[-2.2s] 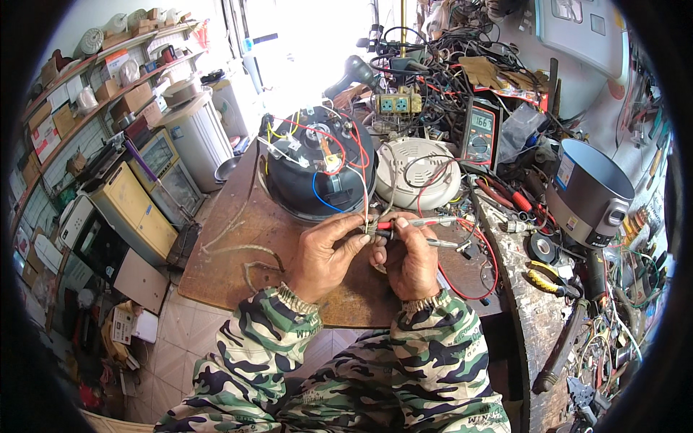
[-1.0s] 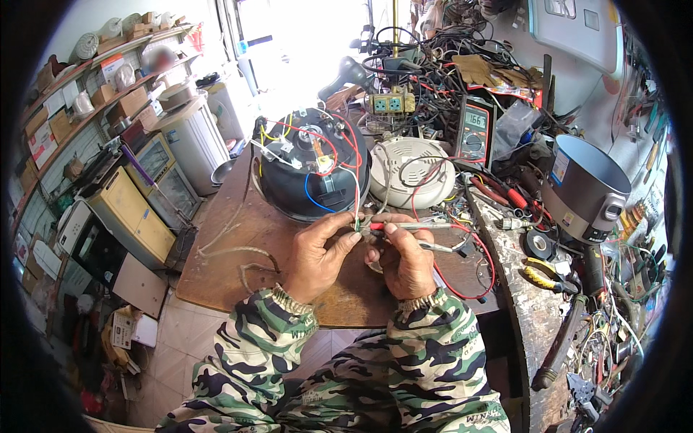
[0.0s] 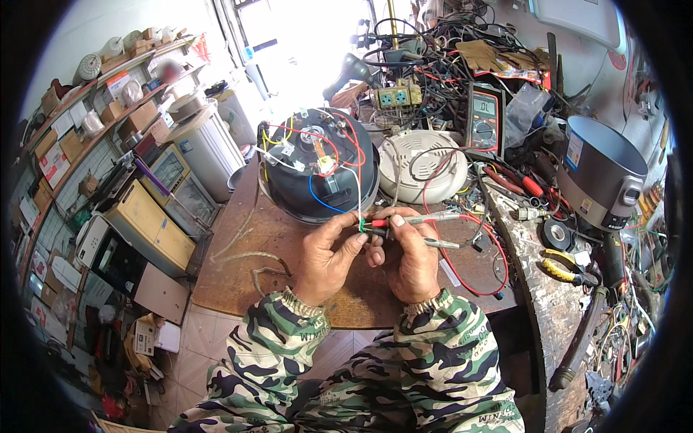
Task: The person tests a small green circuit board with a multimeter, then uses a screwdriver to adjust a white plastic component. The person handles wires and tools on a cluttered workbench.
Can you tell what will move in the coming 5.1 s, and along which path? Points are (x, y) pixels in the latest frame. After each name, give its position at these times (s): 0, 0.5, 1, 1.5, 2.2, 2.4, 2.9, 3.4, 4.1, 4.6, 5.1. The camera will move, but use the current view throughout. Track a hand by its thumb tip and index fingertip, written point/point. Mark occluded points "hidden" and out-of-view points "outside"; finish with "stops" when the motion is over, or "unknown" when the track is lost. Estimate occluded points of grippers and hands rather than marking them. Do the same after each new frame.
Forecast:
pair of red and black multimeter probes: (406, 228) (406, 228) (405, 228) (404, 228) (404, 229) (404, 228) (408, 227) (409, 227) (424, 222) (407, 232) (400, 247)
right hand: (399, 217)/(381, 217) (400, 216)/(382, 218) (398, 215)/(379, 220) (395, 217)/(375, 221) (395, 218)/(376, 220) (395, 218)/(375, 221) (399, 216)/(380, 219) (400, 214)/(387, 219) (435, 206)/(410, 211) (390, 222)/(396, 230) (385, 261)/(395, 252)

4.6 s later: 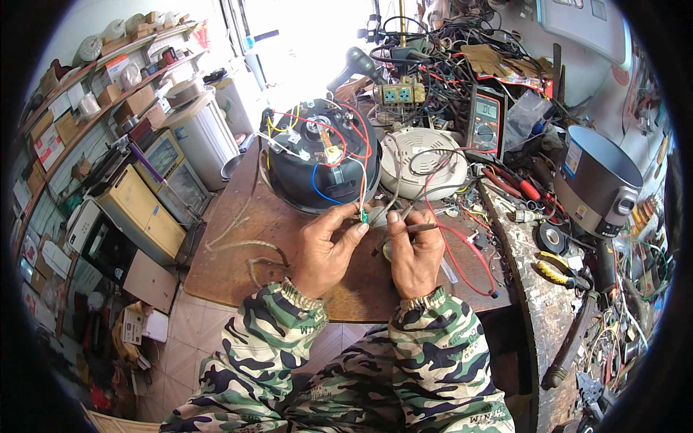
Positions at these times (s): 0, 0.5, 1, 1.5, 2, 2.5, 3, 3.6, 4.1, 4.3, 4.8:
pair of red and black multimeter probes: (408, 227) (400, 242) (401, 272) (432, 219) (420, 217) (415, 220) stops
right hand: (392, 217)/(398, 225) (386, 256)/(395, 247) (384, 276)/(388, 267) (400, 227)/(399, 223) (410, 205)/(395, 209) (405, 208)/(389, 212) stops

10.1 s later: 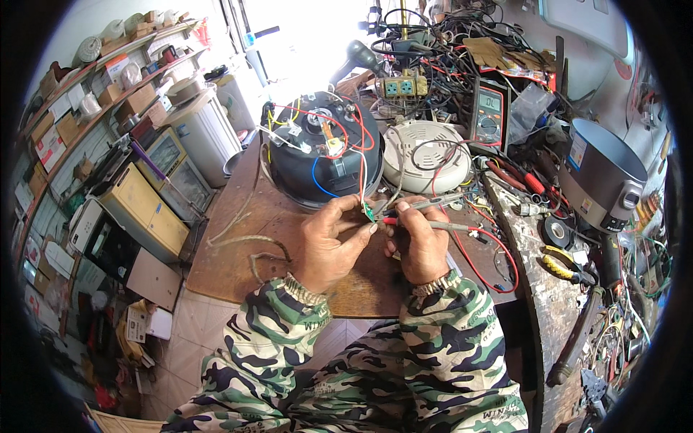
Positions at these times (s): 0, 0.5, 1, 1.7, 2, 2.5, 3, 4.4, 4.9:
small green circuit board: (369, 213) (368, 212) (367, 212) (371, 213) (372, 212) (375, 212) (370, 213) (356, 213) (355, 213)

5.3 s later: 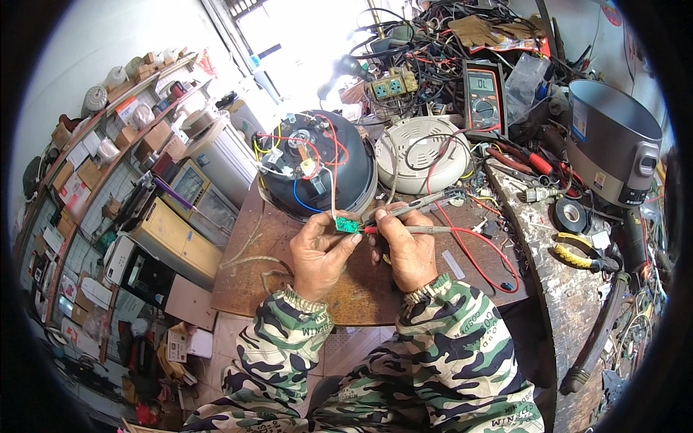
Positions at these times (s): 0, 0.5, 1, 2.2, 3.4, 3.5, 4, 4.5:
small green circuit board: (346, 225) (350, 225) (354, 225) (355, 221) (369, 219) (365, 218) (360, 222) (355, 222)
pair of red and black multimeter probes: (400, 220) (400, 221) (402, 220) (419, 216) (428, 198) (423, 195) (435, 203) (434, 207)
left hand: (356, 236)/(346, 212) (356, 236)/(345, 214) (361, 235)/(353, 214) (360, 233)/(352, 212) (370, 230)/(362, 207) (368, 229)/(359, 207) (365, 235)/(357, 211) (361, 234)/(355, 213)
right hand: (381, 211)/(376, 220) (382, 214)/(375, 220) (386, 212)/(379, 218) (402, 207)/(397, 206) (401, 211)/(410, 214) (399, 208)/(411, 211) (415, 218)/(428, 215) (418, 221)/(421, 217)

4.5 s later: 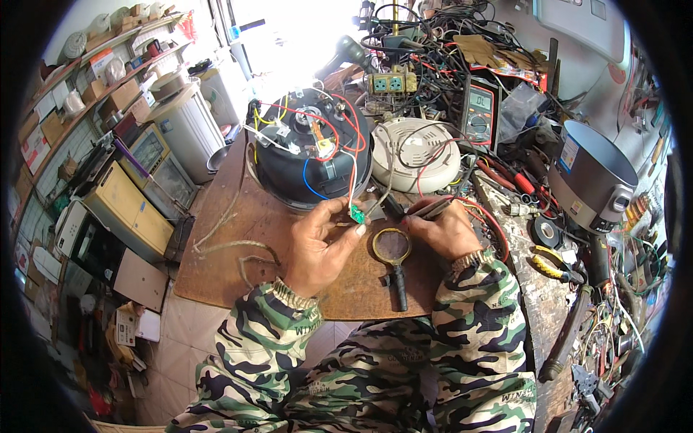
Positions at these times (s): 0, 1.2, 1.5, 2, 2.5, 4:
pair of red and black multimeter probes: (428, 208) (414, 211) (415, 205) (415, 214) (407, 215) (408, 217)
right hand: (411, 219)/(413, 216) (411, 199)/(394, 200) (414, 197)/(397, 195) (404, 205)/(394, 205) (403, 203)/(384, 208) (399, 205)/(384, 209)

